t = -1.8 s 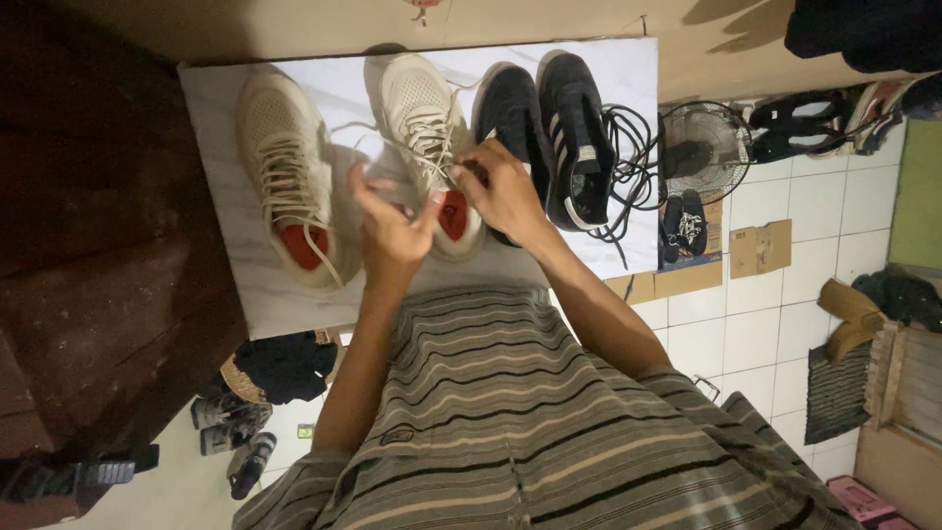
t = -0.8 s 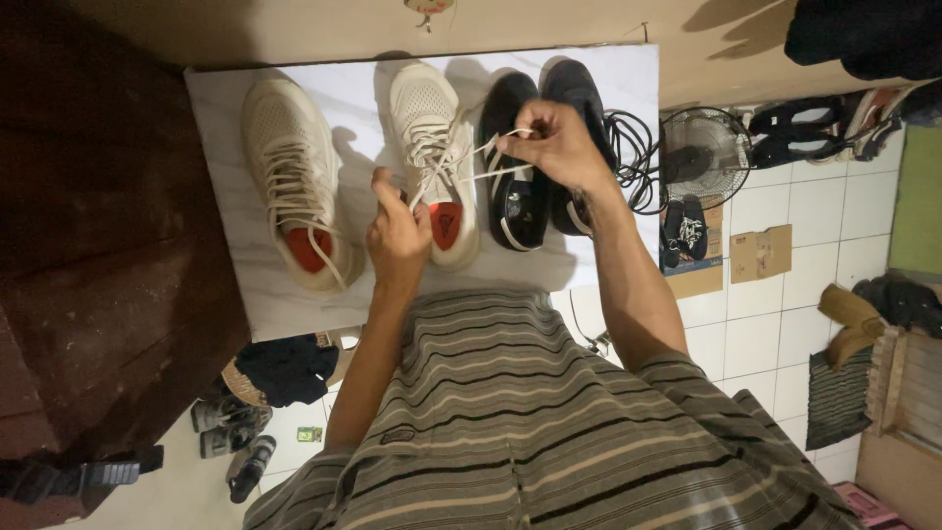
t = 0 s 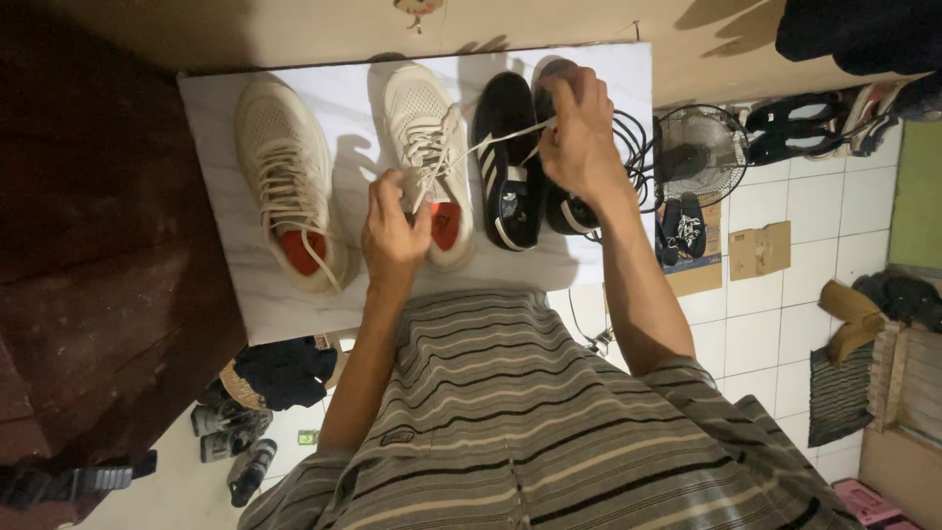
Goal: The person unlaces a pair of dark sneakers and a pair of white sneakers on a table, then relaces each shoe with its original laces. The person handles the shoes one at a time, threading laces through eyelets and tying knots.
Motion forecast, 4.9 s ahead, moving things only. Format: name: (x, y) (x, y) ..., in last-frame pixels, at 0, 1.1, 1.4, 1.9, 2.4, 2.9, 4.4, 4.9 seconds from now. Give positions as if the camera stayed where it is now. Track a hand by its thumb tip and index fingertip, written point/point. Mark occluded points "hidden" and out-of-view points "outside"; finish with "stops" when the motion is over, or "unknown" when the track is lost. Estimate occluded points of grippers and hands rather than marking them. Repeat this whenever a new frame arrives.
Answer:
left hand: (420, 197)/(396, 173) (417, 166)/(415, 154) (412, 158)/(405, 143) (384, 157)/(379, 136) (395, 158)/(391, 155) (414, 170)/(401, 176) (409, 184)/(408, 177) (412, 185)/(407, 178)
right hand: (549, 130)/(545, 88) (459, 207)/(466, 180) (460, 209)/(462, 179) (457, 208)/(462, 180) (457, 206)/(463, 178) (459, 206)/(463, 178) (438, 198)/(431, 190) (431, 197)/(432, 186)

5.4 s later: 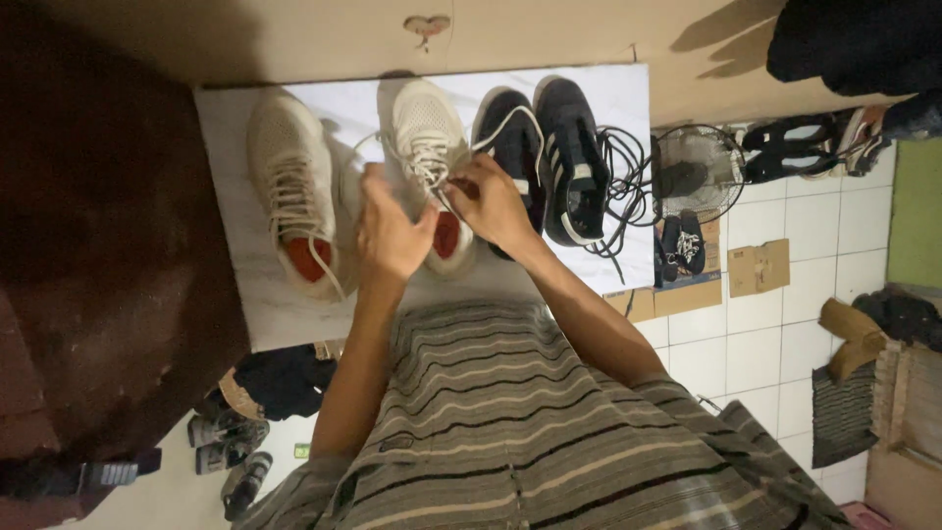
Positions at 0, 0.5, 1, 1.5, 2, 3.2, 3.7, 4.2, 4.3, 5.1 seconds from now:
white shoelace: (430, 160) (437, 162) (449, 166) (450, 162) (434, 148) (442, 155) (441, 155) (445, 150) (443, 152) (438, 151)
left hand: (423, 207)/(373, 168) (423, 206)/(397, 177) (417, 208)/(392, 178) (420, 206)/(393, 176) (438, 195)/(436, 178) (445, 196)/(443, 179) (446, 192)/(447, 183) (413, 181)/(409, 168) (418, 188)/(414, 179) (415, 161)/(413, 155)
right hand: (451, 193)/(451, 183) (446, 174)/(440, 171) (516, 149)/(535, 149) (538, 143)/(558, 123) (469, 197)/(454, 180) (467, 187)/(463, 174) (468, 191)/(462, 171) (501, 164)/(509, 127) (499, 167)/(517, 116) (468, 213)/(464, 171)

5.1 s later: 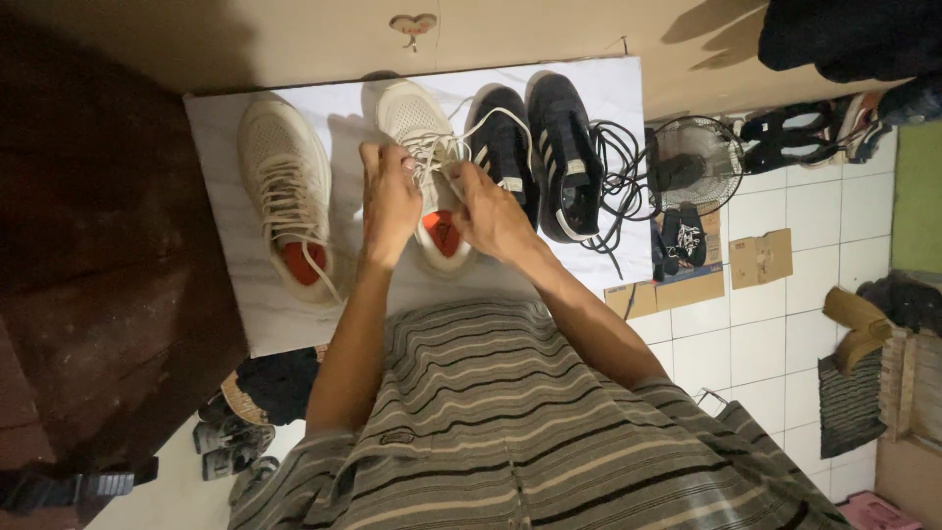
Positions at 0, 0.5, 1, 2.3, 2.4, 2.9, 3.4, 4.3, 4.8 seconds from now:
white shoelace: (428, 152) (423, 153) (415, 156) (411, 151) (412, 152) (417, 159) (418, 159) (448, 159) (455, 156)
left hand: (406, 163)/(404, 157) (386, 172)/(392, 155) (359, 151)/(357, 149) (274, 127)/(271, 131) (267, 132)/(250, 125) (435, 204)/(402, 175) (414, 200)/(403, 173) (407, 205)/(395, 175) (409, 205)/(394, 176)
right hand: (460, 213)/(455, 171) (459, 216)/(454, 171) (460, 216)/(455, 171) (459, 211)/(461, 174) (459, 212)/(460, 175) (448, 175)/(445, 166) (437, 180)/(430, 171) (515, 120)/(537, 133) (540, 107)/(563, 114)

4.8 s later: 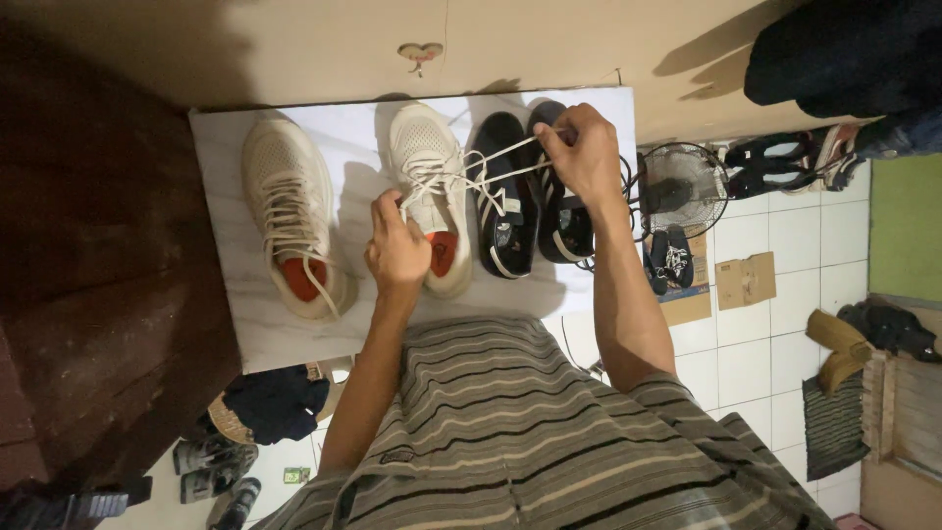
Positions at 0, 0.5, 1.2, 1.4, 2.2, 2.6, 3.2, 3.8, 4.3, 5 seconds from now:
white shoelace: (455, 174) (442, 177) (452, 166) (451, 165) (444, 173) (446, 174) (438, 171) (437, 170) (424, 173) (427, 169)
left hand: (408, 221)/(395, 192) (416, 220)/(399, 189) (411, 208)/(391, 190) (409, 190)/(400, 187) (368, 153)/(372, 179) (426, 199)/(417, 193) (414, 186)/(407, 198) (399, 176)/(392, 197) (310, 147)/(321, 145) (416, 190)/(408, 188)
right hand: (538, 129)/(560, 136) (476, 197)/(466, 180) (542, 152)/(553, 117) (482, 199)/(485, 166) (470, 229)/(477, 201) (464, 225)/(469, 194) (460, 231)/(471, 199) (457, 226)/(468, 198) (458, 225)/(467, 199) (440, 213)/(429, 186)

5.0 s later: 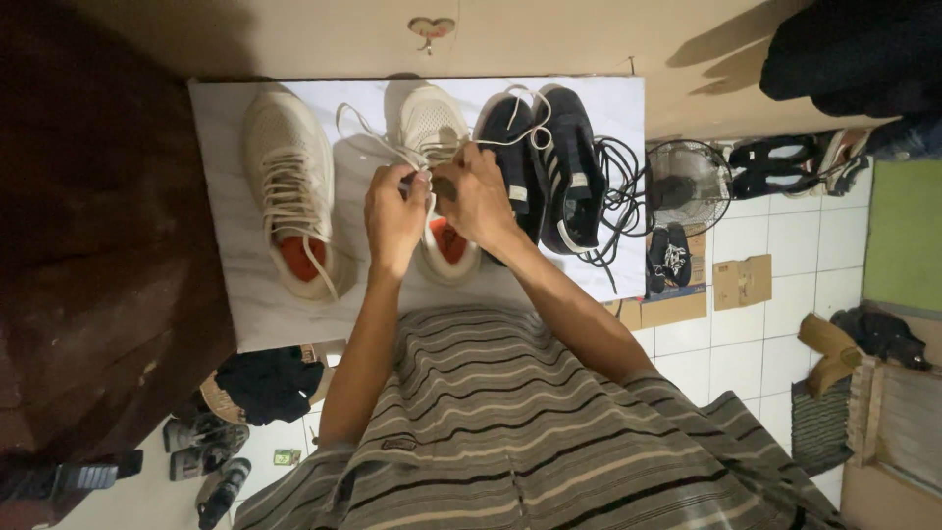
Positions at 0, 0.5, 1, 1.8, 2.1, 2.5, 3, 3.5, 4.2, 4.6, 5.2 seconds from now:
white shoelace: (436, 153) (439, 150) (430, 145) (438, 158) (439, 161) (440, 160) (451, 154) (461, 152) (457, 155) (475, 158) (457, 156)
left hand: (423, 174)/(414, 171) (424, 177)/(417, 170) (365, 162)/(283, 142) (424, 199)/(414, 169) (431, 199)/(417, 168) (419, 199)/(412, 169) (419, 199)/(410, 168) (420, 200)/(410, 168) (426, 199)/(415, 168) (423, 198)/(409, 166) (432, 196)/(415, 169)
right hand: (446, 198)/(436, 170) (442, 183)/(436, 172) (467, 174)/(475, 164) (481, 177)/(475, 167) (457, 177)/(454, 164) (459, 174)/(459, 167) (491, 140)/(495, 149) (529, 129)/(535, 120) (498, 170)/(497, 161) (664, 96)/(662, 104) (468, 176)/(466, 166)

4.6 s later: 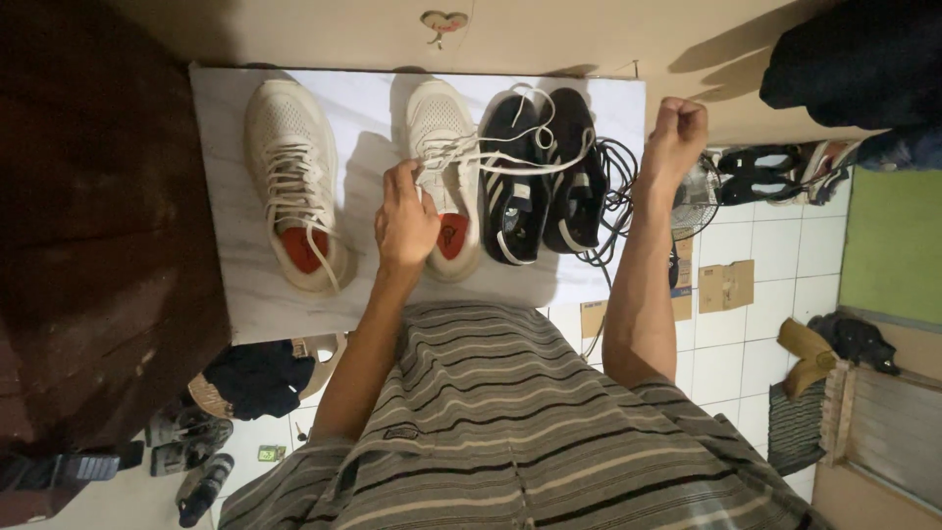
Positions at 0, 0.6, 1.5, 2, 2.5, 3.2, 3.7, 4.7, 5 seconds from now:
white shoelace: (478, 155) (460, 152) (462, 149) (466, 147) (464, 152) (452, 148) stops
left hand: (426, 193)/(412, 160) (435, 191)/(418, 163) (438, 166)/(426, 158) (431, 158)/(427, 147) (431, 154)/(413, 148) (420, 159)/(412, 163) (403, 143)/(389, 148) (366, 118)/(361, 112) (362, 102)/(342, 129)
right hand: (666, 99)/(664, 107) (472, 172)/(470, 162) (490, 172)/(503, 131) (470, 208)/(486, 177) stops

